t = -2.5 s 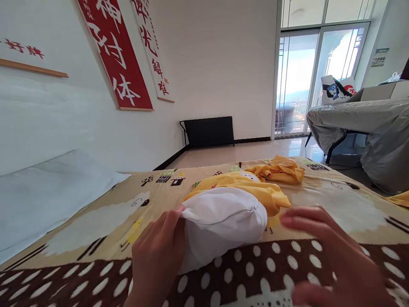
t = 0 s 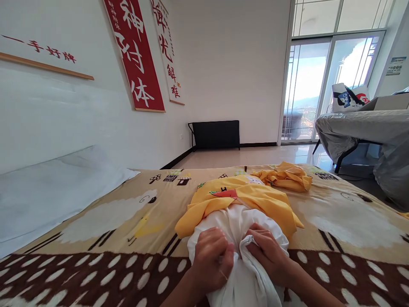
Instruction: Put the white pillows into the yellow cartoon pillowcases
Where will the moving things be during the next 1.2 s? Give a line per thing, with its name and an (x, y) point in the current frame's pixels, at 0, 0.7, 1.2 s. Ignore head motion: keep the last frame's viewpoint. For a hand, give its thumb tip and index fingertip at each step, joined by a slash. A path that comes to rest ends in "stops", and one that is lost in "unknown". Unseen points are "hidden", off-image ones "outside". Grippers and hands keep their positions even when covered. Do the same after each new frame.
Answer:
white pillow: (238, 239) (234, 242) (235, 263)
left hand: (226, 243)/(220, 265) (252, 272)/(238, 296) (243, 236)/(233, 244)

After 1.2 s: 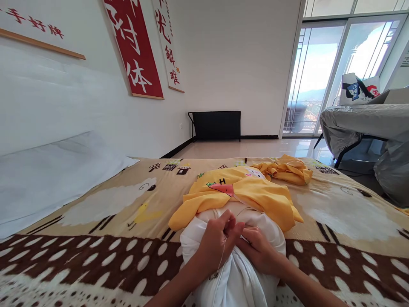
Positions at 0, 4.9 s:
white pillow: (233, 252) (239, 230)
left hand: (241, 226)/(231, 233) (201, 265)/(216, 253)
right hand: (233, 239)/(236, 252) (253, 255)/(251, 269)

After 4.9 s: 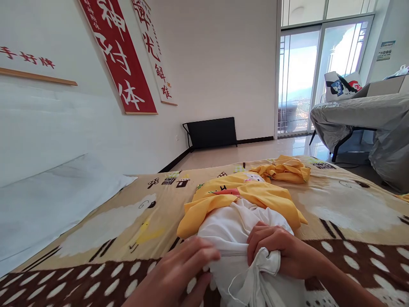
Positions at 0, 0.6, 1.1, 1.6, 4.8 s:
white pillow: (242, 239) (250, 234) (261, 245) (265, 250) (238, 244)
left hand: (206, 280)/(220, 266) (223, 236)/(236, 221) (243, 250)/(239, 257) (243, 256)/(255, 244) unknown
right hand: (257, 263)/(258, 278) (262, 257)/(255, 265) (240, 306)/outside outside (245, 290)/(260, 287)

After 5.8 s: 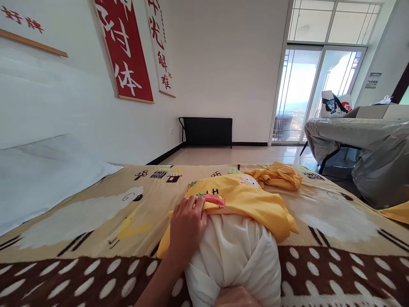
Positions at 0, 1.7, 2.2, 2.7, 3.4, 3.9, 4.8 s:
white pillow: (233, 253) (244, 259) (246, 254) (220, 238) (235, 233) (229, 233) (225, 221)
yellow cartoon pillowcase with carrot print: (231, 199) (232, 201) (236, 198) (232, 191) (234, 192) (233, 190) (238, 184)
left hand: (200, 209)/(204, 205) (224, 230)/(220, 248) (241, 242)/(237, 220) (199, 207)/(199, 211) (209, 217)/(204, 212) (224, 219)/(228, 220) (203, 210)/(204, 197)

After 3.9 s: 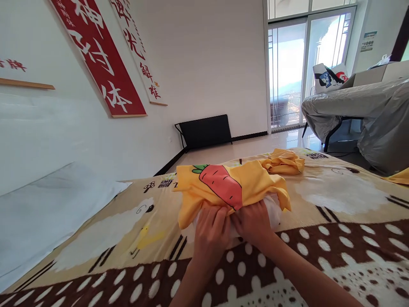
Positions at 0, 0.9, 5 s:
white pillow: (233, 226) (230, 216) (199, 223)
yellow cartoon pillowcase with carrot print: (231, 185) (238, 178) (217, 243)
left hand: (225, 214)/(229, 214) (207, 209)/(207, 196) (129, 218)/(130, 207)
right hand: (233, 211)/(236, 211) (234, 223)/(238, 194) (261, 214)/(261, 210)

